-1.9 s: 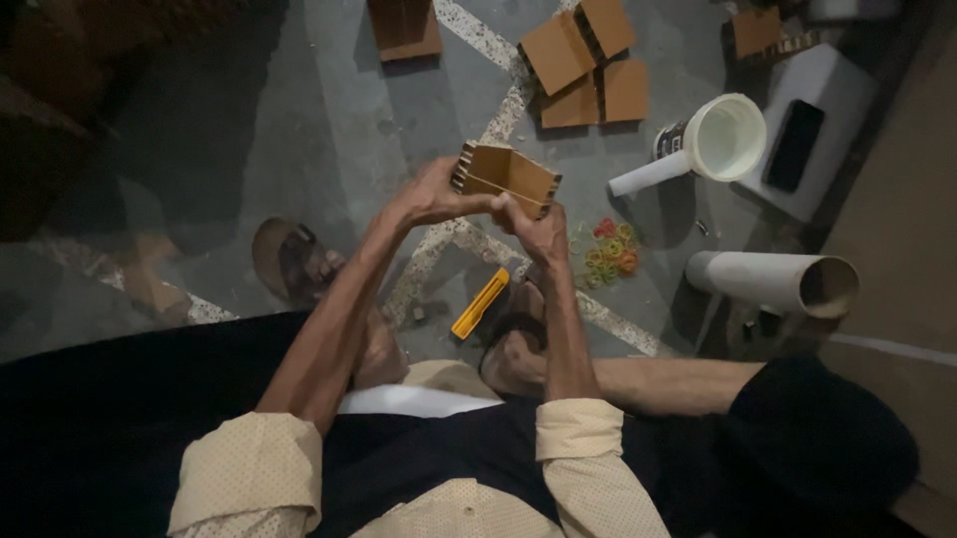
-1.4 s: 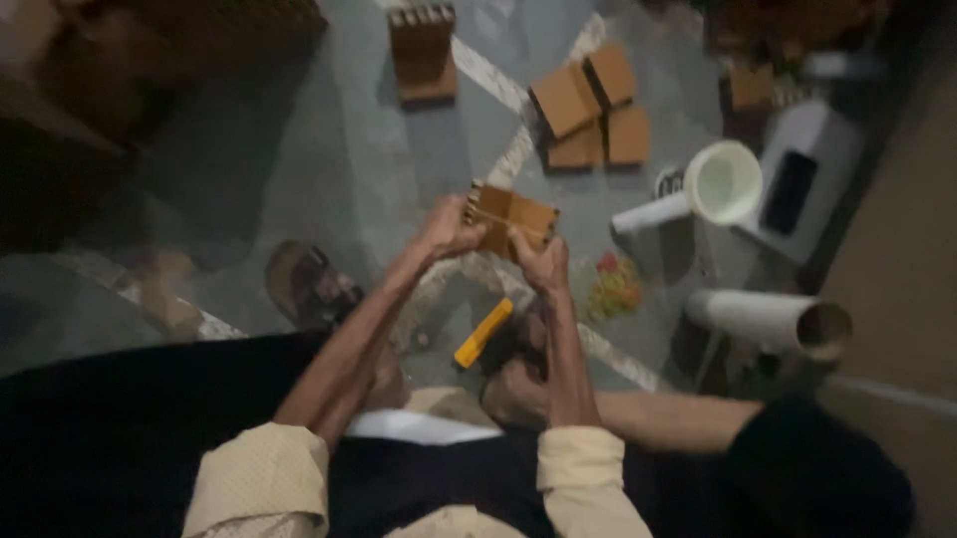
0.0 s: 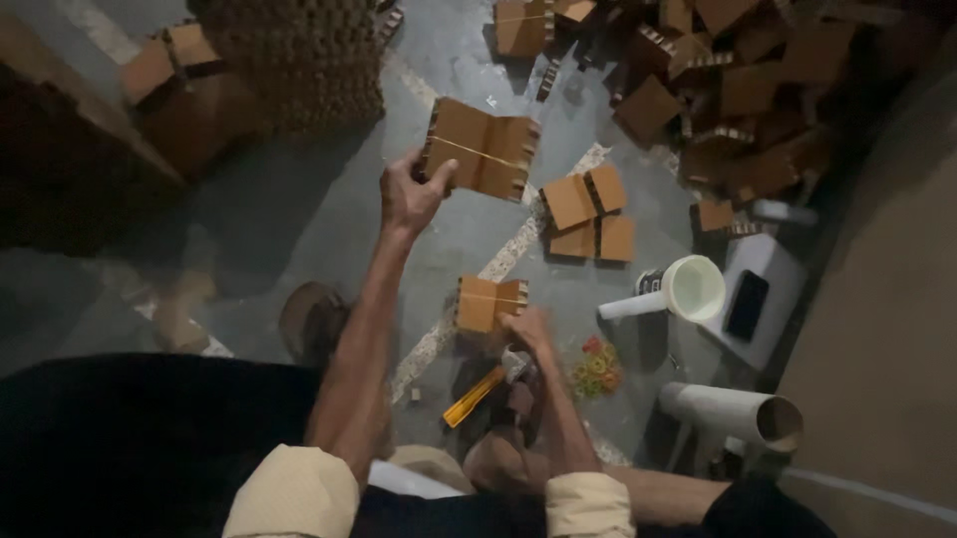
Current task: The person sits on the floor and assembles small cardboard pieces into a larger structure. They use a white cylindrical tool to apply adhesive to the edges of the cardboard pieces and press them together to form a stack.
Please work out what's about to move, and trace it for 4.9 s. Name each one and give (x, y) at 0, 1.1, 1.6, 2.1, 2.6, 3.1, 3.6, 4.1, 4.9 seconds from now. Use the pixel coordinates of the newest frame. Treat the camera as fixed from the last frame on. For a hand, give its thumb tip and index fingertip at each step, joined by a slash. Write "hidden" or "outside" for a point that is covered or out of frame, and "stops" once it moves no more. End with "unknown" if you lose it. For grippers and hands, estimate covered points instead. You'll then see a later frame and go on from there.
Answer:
folded honeycomb cardboard piece: (490, 305) (564, 315) hidden hidden hidden hidden hidden hidden hidden
folded honeycomb cardboard piece: (583, 196) (583, 196) (583, 196) (587, 197) (543, 271) (488, 296) (492, 304) stops
left hand: (453, 166)/(445, 160) (448, 273)/(426, 269) (527, 237)/(508, 203) (560, 210)/(548, 189) (487, 267)/(502, 257) (457, 295)/(470, 271) (495, 315)/(470, 268) (492, 308)/(459, 264) (495, 307)/(460, 259)
right hand: (501, 315)/(505, 327) (580, 302)/(584, 288) (602, 277)/(604, 275) (530, 332)/(538, 321) (549, 299)/(559, 278) (478, 325)/(495, 327) (502, 301)/(489, 305) (580, 354)/(588, 351) (566, 343)/(564, 348)

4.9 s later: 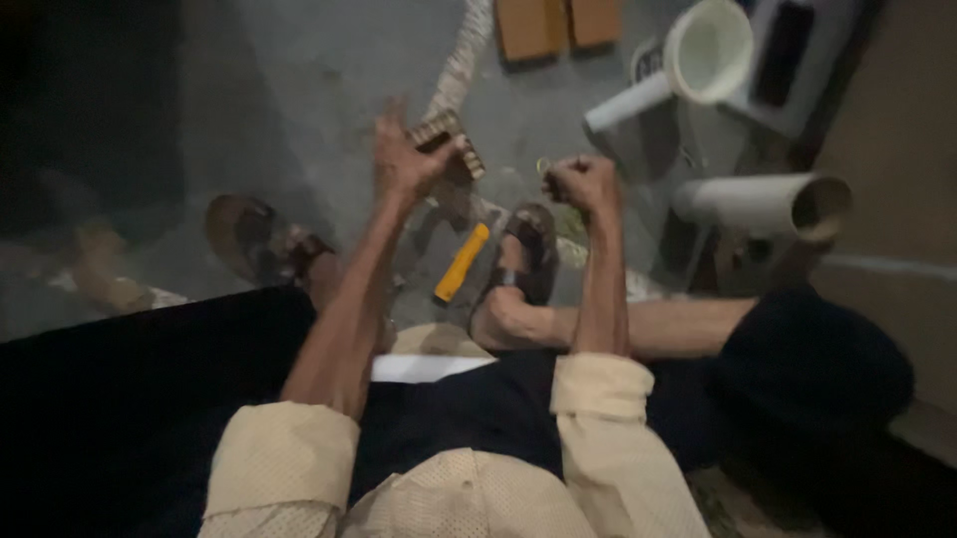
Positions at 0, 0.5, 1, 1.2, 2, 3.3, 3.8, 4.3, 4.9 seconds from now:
folded honeycomb cardboard piece: (450, 143) (461, 151) (456, 141) (453, 144) (470, 130) (489, 135) (489, 139) (497, 110) outside
folded honeycomb cardboard piece: (558, 25) (558, 25) (558, 25) (558, 25) (558, 25) (558, 25) (569, 6) outside (424, 62)
rubber band: (543, 169) (485, 152) (478, 143) (470, 147) (474, 160) (483, 145) (480, 157) hidden hidden
left hand: (458, 144)/(399, 92) (479, 148)/(477, 124) (398, 115)/(434, 89) (407, 153)/(429, 115) (426, 154)/(427, 129) (475, 49)/outside (521, 44)/outside (414, 27)/outside (377, 97)/(389, 76)
right hand: (552, 166)/(551, 172) (493, 154)/(495, 150) (520, 199)/(520, 123) (521, 199)/(517, 117) (480, 182)/(506, 144) (503, 146)/(517, 152) (495, 159)/(510, 167) (508, 119)/(519, 124) outside

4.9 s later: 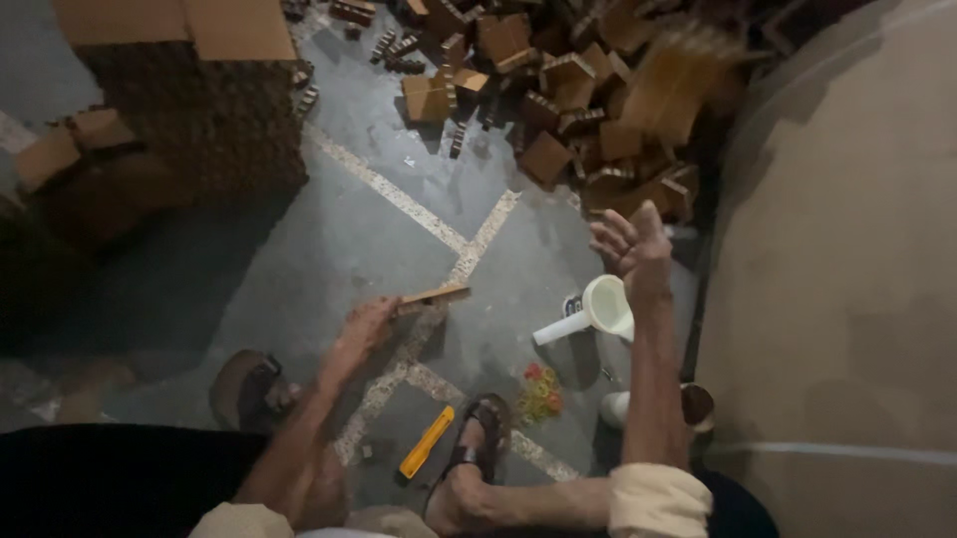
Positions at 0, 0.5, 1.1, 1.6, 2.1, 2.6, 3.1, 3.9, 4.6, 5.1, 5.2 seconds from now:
folded honeycomb cardboard piece: (429, 300) (449, 315) (424, 333) (429, 337) (429, 341) (430, 341) (429, 344) (443, 345) (428, 349) (438, 319) (446, 323)
rubber band: hidden hidden hidden hidden hidden hidden (551, 393) (465, 343) (431, 352) (436, 334) hidden
left hand: (385, 318)/(397, 306) (425, 312)/(426, 302) (437, 345)/(411, 322) (432, 348)/(409, 325) (431, 350)/(410, 324) (433, 351)/(411, 324) (435, 352)/(411, 322) (464, 348)/(461, 332) (385, 349)/(411, 316) (408, 341)/(394, 333) (420, 336)/(408, 327)
right hand: (562, 267)/(587, 233) (454, 339)/(463, 334) (441, 359)/(428, 349) (484, 337)/(469, 319) (548, 382)/(554, 376) (559, 381)/(564, 390) (550, 391)/(555, 385) (462, 345)/(466, 344) (462, 394)/(465, 331) (442, 367)/(463, 336) (446, 350)/(459, 337)

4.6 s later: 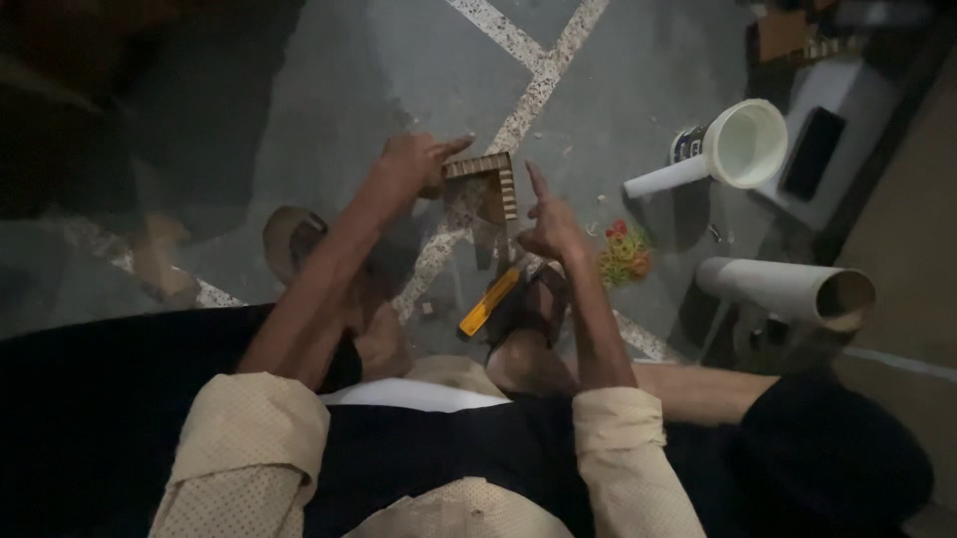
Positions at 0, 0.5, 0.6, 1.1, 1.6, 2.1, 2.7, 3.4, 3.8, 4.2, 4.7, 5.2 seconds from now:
folded honeycomb cardboard piece: (486, 182) (499, 146) (509, 152) (491, 139) (491, 131) (511, 128) (506, 130) (489, 133) (529, 180) hidden hidden hidden
rubber band: (490, 185) (497, 163) hidden hidden hidden hidden hidden hidden hidden hidden hidden hidden
left hand: (436, 180)/(466, 139) (463, 171)/(446, 160) (477, 166)/(463, 153) (476, 149)/(468, 121) (471, 138)/(465, 119) (492, 139)/(485, 111) (484, 133)/(480, 116) (481, 143)/(471, 129) (396, 90)/(374, 70) (329, 32)/(300, 20) (192, 28)/(236, 19) outside
right hand: (524, 235)/(532, 160) (502, 205)/(529, 166) (508, 185)/(524, 167) (489, 157)/(507, 135) (489, 151)/(494, 156) (483, 149)/(490, 136) (487, 162)/(483, 139) (493, 159)/(499, 160) (587, 162)/(572, 171) (538, 44)/(533, 27) (446, 161)/(443, 150) (458, 170)/(455, 164)

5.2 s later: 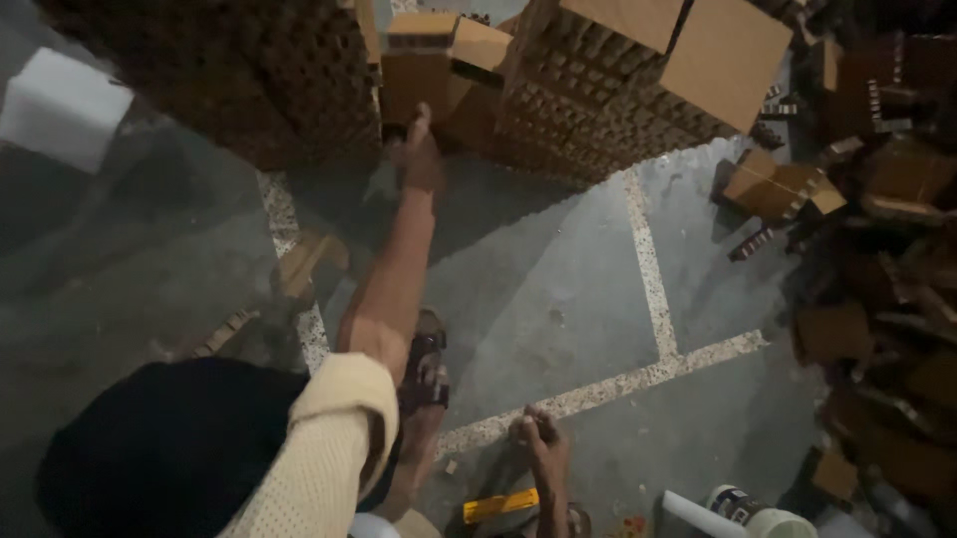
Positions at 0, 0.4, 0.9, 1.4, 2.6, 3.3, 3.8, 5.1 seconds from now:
stack of flat cardboard pieces: (444, 82) (469, 95) (460, 111) (415, 163) (551, 364) stops
scored honeycomb cardboard piece: hidden hidden hidden hidden (585, 371) (663, 438) (658, 496) (739, 519)
white foam glue applicator: (703, 516) (703, 516) (703, 516) (703, 516) (703, 516) (745, 508) outside outside
left hand: (420, 112)/(420, 131) (466, 130)/(407, 152) (440, 139)/(414, 131) (417, 191)/(416, 199) (552, 388)/(541, 359) (628, 432)/(629, 415) (623, 465)/(630, 462) (717, 513)/(712, 502)
right hand: (529, 419)/(527, 410) (529, 421)/(526, 421) (523, 426)/(519, 426) (519, 435)/(516, 438) outside (734, 526)/(733, 527) outside outside

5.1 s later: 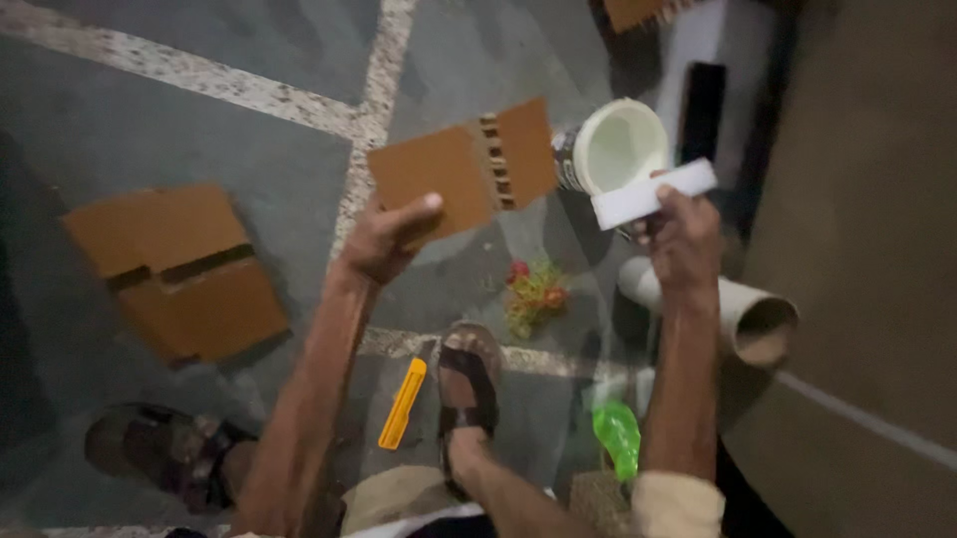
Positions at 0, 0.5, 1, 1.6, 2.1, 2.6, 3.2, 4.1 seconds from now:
scored honeycomb cardboard piece: (464, 170) (474, 210) (463, 199) (460, 195) (440, 215) (441, 206) (459, 190) (468, 205)
white foam glue applicator: (653, 194) (568, 215) (548, 278) (551, 275) (637, 146) (661, 140) (627, 216) (554, 197)
left hand: (434, 199)/(436, 182) (457, 246)/(460, 199) (437, 241)/(448, 201) (426, 228)/(435, 189) (419, 226)/(424, 203) (419, 215)/(424, 194) (451, 203)/(453, 202) (471, 223)/(472, 226)
right hand: (666, 187)/(654, 174) (531, 218)/(567, 197) (529, 284)/(544, 270) (531, 280)/(545, 271) (623, 153)/(642, 145) (641, 152)/(660, 145) (601, 227)/(608, 216) (528, 206)/(525, 205)

